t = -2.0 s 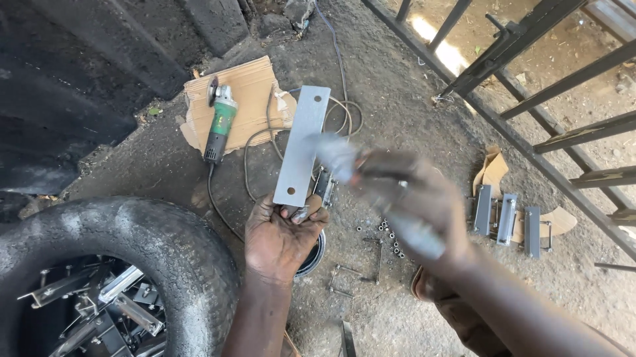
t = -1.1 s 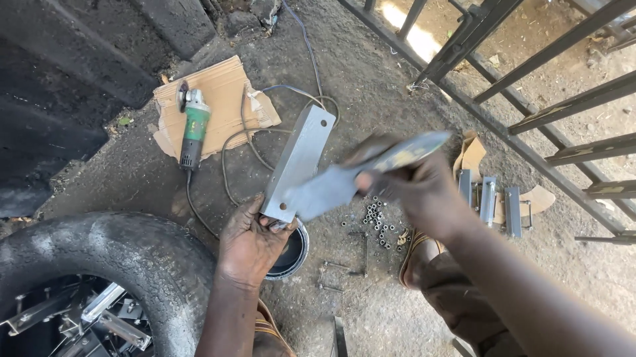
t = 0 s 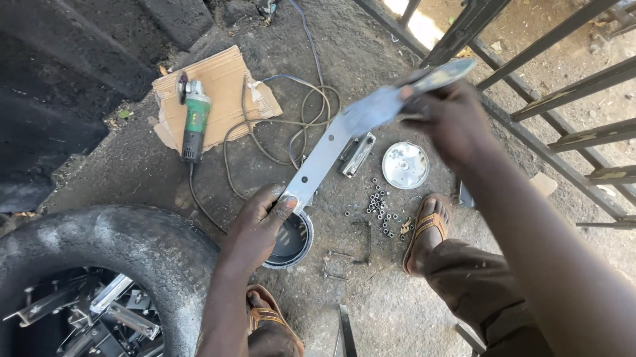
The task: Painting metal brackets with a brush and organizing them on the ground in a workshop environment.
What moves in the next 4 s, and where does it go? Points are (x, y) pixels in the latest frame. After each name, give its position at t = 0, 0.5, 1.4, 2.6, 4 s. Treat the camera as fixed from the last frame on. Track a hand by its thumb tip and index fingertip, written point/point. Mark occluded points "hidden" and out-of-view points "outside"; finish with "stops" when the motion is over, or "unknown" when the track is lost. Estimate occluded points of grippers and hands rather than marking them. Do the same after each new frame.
grey metal angle bracket with holes: (316, 164) (263, 149) (306, 188) (210, 167) (197, 181)
grey paint-covered paintbrush: (405, 94) (382, 133) (324, 204) (312, 211) (280, 258)
left hand: (289, 195)/(294, 207) (261, 185)/(258, 185) (306, 209)/(309, 207) (204, 190)/(210, 197) (180, 191)/(193, 195)
right hand: (404, 93)/(405, 84) (370, 129)/(373, 129) (326, 197)/(325, 196) (303, 210)/(303, 204) (289, 270)/(285, 268)

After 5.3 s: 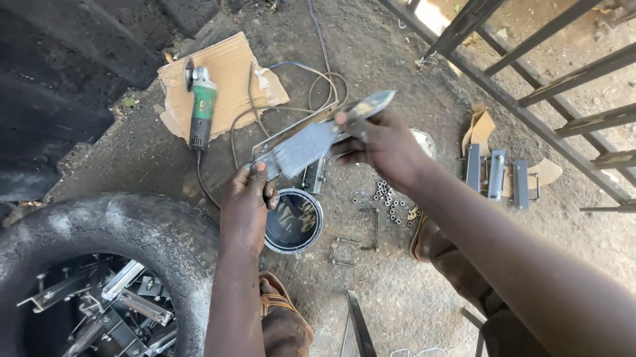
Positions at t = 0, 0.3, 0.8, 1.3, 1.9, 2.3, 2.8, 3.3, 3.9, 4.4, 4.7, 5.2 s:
grey metal angle bracket with holes: (290, 147) (295, 144) (293, 144) (296, 142) (300, 142) (304, 144) (302, 147) (294, 140) (309, 143) (301, 156) (300, 147) (220, 162)
grey paint-covered paintbrush: (331, 131) (359, 114) (324, 157) (352, 134) (359, 128) (319, 177) (335, 161) (358, 120) (361, 114) (343, 121) (385, 88) (295, 206)
left hand: (260, 163)/(274, 175) (261, 164)/(277, 176) (263, 165)/(279, 179) (264, 164)/(278, 181) (272, 164)/(284, 179) (272, 165)/(286, 185) (272, 166)/(285, 180) (268, 166)/(285, 176) (276, 165)/(291, 181) (275, 174)/(293, 181) (273, 173)/(290, 182) (212, 184)/(212, 184)
right hand: (334, 118)/(337, 120) (364, 100)/(367, 104) (319, 165)/(314, 154) (343, 142)/(343, 132) (346, 137)/(347, 141) (320, 194)/(303, 188) (338, 168)/(322, 160) (359, 114)/(358, 114) (362, 110)/(365, 107) (344, 132)/(341, 116) (377, 101)/(381, 89) (298, 215)/(292, 202)

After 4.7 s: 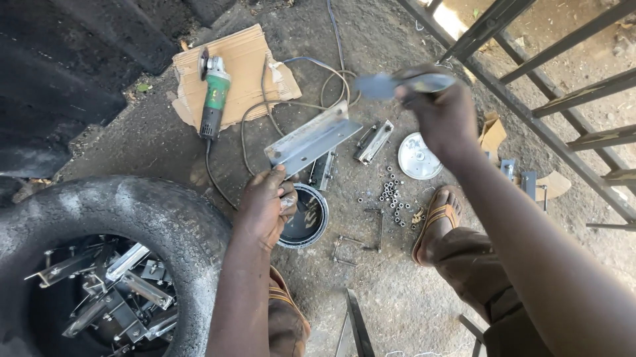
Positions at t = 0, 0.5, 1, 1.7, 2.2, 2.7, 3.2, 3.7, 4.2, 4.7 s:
grey metal angle bracket with holes: (312, 140) (232, 150) (187, 152) (294, 137) (323, 155) (323, 164) (327, 166) (307, 147) (303, 142) (316, 147)
grey paint-covered paintbrush: (402, 85) (302, 199) (286, 203) (388, 101) (340, 147) (331, 158) (333, 148) (336, 128) (329, 123) (345, 117)
left hand: (284, 164)/(300, 174) (223, 172)/(222, 171) (176, 173)/(181, 172) (256, 163)/(274, 172) (290, 165)/(307, 174) (292, 170)/(306, 178) (296, 171)/(310, 181) (279, 162)/(298, 169) (276, 158)/(296, 168) (282, 162)/(299, 173)
right hand: (394, 98)/(398, 86) (304, 208)/(299, 196) (286, 211)/(284, 203) (399, 106)/(401, 95) (349, 161)/(331, 138) (340, 167)/(320, 151) (343, 156)/(319, 141) (337, 138)/(331, 119) (324, 139)/(326, 119) (346, 132)/(336, 110)

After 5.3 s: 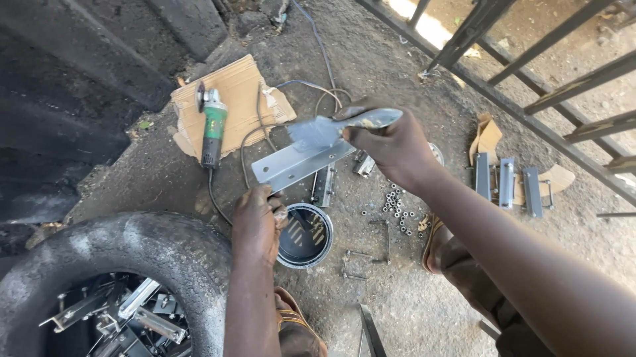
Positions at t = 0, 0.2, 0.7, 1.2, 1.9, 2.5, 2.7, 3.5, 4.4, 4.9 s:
grey metal angle bracket with holes: (301, 162) (294, 158) (292, 161) (292, 158) (296, 160) (307, 165) (315, 167) (317, 171) (303, 151) (281, 150)
grey paint-covered paintbrush: (344, 126) (374, 103) (365, 116) (392, 92) (384, 103) (372, 110) (375, 108) (371, 116) (387, 112) (388, 108)
left hand: (267, 188)/(282, 194) (262, 191)/(275, 191) (261, 190)/(272, 190) (259, 192)/(271, 192) (261, 191)/(270, 196) (272, 188)/(285, 194) (278, 189)/(290, 195) (286, 188)/(298, 196) (270, 185)/(282, 187) (250, 183)/(262, 187)
right hand: (343, 136)/(340, 114) (378, 120)/(376, 101) (370, 130)/(363, 112) (393, 96)/(389, 81) (382, 115)/(383, 104) (368, 119)/(370, 105) (376, 122)/(378, 110) (373, 129)/(365, 114) (397, 107)/(394, 104) (394, 116)/(389, 102)

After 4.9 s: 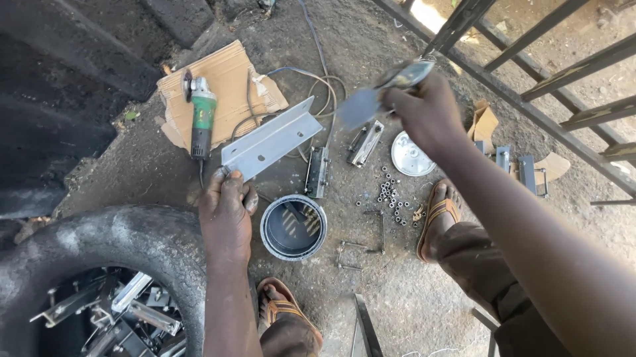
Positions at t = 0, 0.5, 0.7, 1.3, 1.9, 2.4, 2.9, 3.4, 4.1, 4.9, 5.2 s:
grey metal angle bracket with holes: (271, 140) (228, 154) (212, 157) (232, 150) (296, 153) (302, 152) (286, 147) (287, 143) (292, 157) (291, 145) (287, 148)
grey paint-covered paintbrush: (383, 95) (295, 217) (293, 214) (333, 174) (336, 132) (345, 126) (378, 104) (343, 124) (306, 139) (384, 79) (341, 113)
left hand: (239, 175)/(251, 179) (205, 185)/(222, 189) (193, 187)/(212, 188) (206, 183)/(223, 184) (272, 178)/(281, 180) (274, 176)/(279, 180) (254, 179)/(261, 178) (262, 176)/(271, 176) (274, 176)/(292, 177) (260, 179)/(260, 181) (261, 176)/(274, 178)
right hand: (389, 104)/(384, 89) (302, 221)/(295, 212) (297, 217)/(292, 212) (341, 167)/(347, 154) (349, 124)/(346, 121) (355, 117)/(352, 109) (388, 96)/(385, 87) (355, 117)/(350, 107) (312, 148)/(306, 125) (400, 73)/(395, 79) (354, 111)/(347, 98)

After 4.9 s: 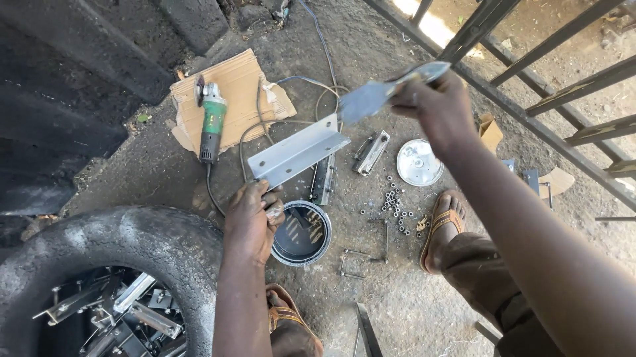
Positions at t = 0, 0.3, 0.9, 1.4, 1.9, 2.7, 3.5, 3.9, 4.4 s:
grey metal angle bracket with holes: (298, 152) (294, 154) (327, 178) (311, 167) (285, 154) (272, 155) (305, 148) (303, 152) (278, 169)
grey paint-covered paintbrush: (391, 90) (348, 121) (359, 115) (398, 116) (395, 106) (380, 117) (370, 120) (429, 62) (410, 154)
left hand: (267, 183)/(266, 186) (268, 181)/(280, 183) (280, 188)/(291, 194) (265, 187)/(265, 181) (237, 182)/(246, 176) (247, 195)/(252, 196) (291, 196)/(293, 200) (287, 194)/(289, 201) (260, 198)/(271, 202)
right hand: (406, 85)/(401, 90) (362, 119)/(355, 107) (384, 102)/(371, 106) (409, 101)/(403, 107) (411, 94)/(405, 100) (391, 108)/(394, 110) (376, 111)/(370, 113) (452, 58)/(452, 65) (419, 158)/(420, 154)

